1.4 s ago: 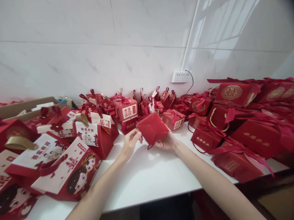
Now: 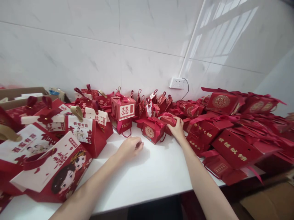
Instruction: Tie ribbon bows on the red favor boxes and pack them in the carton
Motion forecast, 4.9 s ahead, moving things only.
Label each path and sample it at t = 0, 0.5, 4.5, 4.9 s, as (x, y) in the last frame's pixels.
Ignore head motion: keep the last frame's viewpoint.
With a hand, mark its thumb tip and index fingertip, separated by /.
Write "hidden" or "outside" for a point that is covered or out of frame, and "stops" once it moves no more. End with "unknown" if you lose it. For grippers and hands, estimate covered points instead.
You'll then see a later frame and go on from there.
pinkish-red favor box with bow: (170, 122) (179, 110) (151, 136) (151, 133)
left hand: (142, 144)/(139, 150) (142, 142)/(143, 140) (116, 207)/(122, 192) (128, 191)/(131, 188)
right hand: (168, 125)/(173, 119) (188, 114)/(180, 108) (150, 133)/(149, 132) (139, 148)/(137, 151)

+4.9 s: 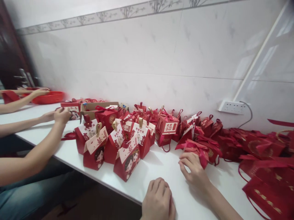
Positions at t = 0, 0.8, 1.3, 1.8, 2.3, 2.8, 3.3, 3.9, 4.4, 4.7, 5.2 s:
cartoon couple favor box with red loop: (125, 126) (122, 126) (121, 119) (174, 149) (181, 167) (183, 159) (188, 164) (190, 166) (188, 168) (187, 167) (190, 168)
left hand: (168, 197)/(172, 197) (173, 193)/(168, 189) (171, 193)/(168, 191) (165, 196)/(169, 193) (163, 158)/(166, 160) (185, 144)/(184, 135) (190, 145)/(183, 150) (190, 151)/(188, 151) (192, 146)/(178, 142) (189, 149)/(188, 147) (189, 151)/(193, 146)
right hand: (182, 162)/(180, 165) (128, 122)/(128, 122) (132, 108)/(130, 108) (187, 116)/(186, 118) (189, 160)/(189, 145) (188, 148)/(187, 147) (190, 154)/(199, 146) (193, 156)/(194, 150) (191, 153)/(191, 149) (192, 153)/(193, 157) (193, 154)/(194, 156)

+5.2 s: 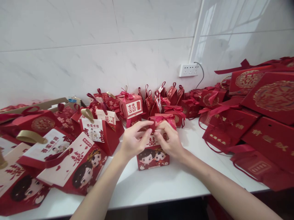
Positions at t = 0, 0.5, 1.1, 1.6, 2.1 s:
cartoon couple favor box with red loop: (153, 151) (153, 151) (154, 151) (153, 149) (153, 133)
left hand: (150, 131)/(153, 124) (151, 135)/(155, 122) (150, 134)/(154, 121) (149, 132)/(146, 114) (133, 122)/(133, 121)
right hand: (156, 132)/(157, 134) (156, 132)/(158, 135) (157, 132)/(159, 135) (157, 132)/(157, 133) (153, 103)/(158, 108)

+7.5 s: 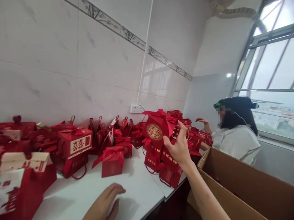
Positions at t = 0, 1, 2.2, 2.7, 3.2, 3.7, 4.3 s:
red favor box with large gold emblem and bow: (157, 128) (117, 205) (119, 208) (120, 209) (121, 212) (121, 212) (122, 217)
left hand: (118, 198)/(125, 191) (103, 202)/outside (105, 195)/(99, 205) (107, 196)/(102, 205) (104, 208)/(100, 210) (106, 205)/(98, 210) (107, 205)/(106, 210)
right hand: (164, 135)/(176, 121) (130, 206)/outside (129, 178)/(134, 190) (133, 185)/(137, 196) (134, 187)/(140, 199) (137, 186)/(141, 199) outside/(135, 180)

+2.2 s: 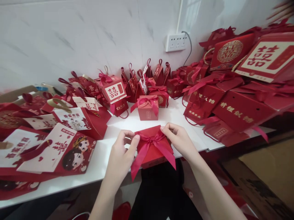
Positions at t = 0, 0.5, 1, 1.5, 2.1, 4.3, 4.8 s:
red favor box with large gold emblem and bow: (152, 147) (153, 148) (154, 150) (155, 150) (154, 154) (218, 153) (239, 175)
left hand: (138, 135)/(134, 140) (139, 137)/(137, 141) (138, 143)/(136, 143) (140, 142)/(134, 143) (139, 144)/(139, 147) unknown
right hand: (161, 126)/(168, 136) (166, 134)/(170, 142) (167, 134)/(174, 145) (171, 135)/(175, 144) (163, 169)/(169, 129) (234, 161)/(256, 154) unknown

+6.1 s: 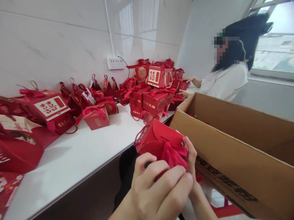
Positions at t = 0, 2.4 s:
red favor box with large gold emblem and bow: (162, 147) (243, 131)
left hand: (180, 183)/(190, 179) (200, 120)/(201, 124)

